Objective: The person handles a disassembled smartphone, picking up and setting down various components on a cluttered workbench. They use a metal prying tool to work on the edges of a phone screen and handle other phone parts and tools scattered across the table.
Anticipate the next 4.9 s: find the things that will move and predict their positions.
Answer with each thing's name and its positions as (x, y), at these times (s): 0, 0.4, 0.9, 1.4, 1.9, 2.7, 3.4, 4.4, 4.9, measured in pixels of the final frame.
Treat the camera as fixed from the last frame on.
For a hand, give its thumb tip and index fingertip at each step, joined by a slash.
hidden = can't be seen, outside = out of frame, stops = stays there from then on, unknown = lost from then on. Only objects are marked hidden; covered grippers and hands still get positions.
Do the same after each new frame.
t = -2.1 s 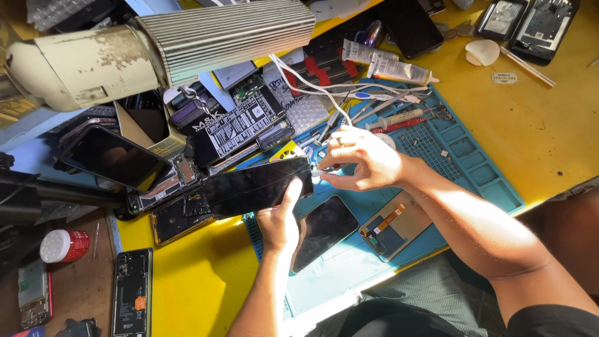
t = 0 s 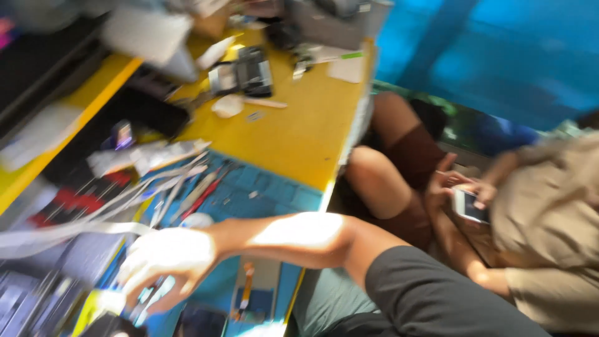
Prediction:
black smartphone with cracked screen: (110, 329) outside outside outside outside outside outside outside outside
white charging cable: (89, 227) (67, 243) (58, 250) (57, 250) (59, 248) (58, 249) (59, 247) (55, 249) (54, 248)
left hand: (155, 276)/(158, 301) outside outside/(110, 336) outside outside outside outside/(118, 334) outside outside
right hand: (147, 311)/(132, 307) (134, 322)/(122, 317) (126, 323)/(116, 324) (123, 323)/(114, 328) (125, 323)/(115, 326) (125, 324)/(110, 328) (123, 331)/(110, 332) (121, 329)/(110, 334) (118, 331)/outside

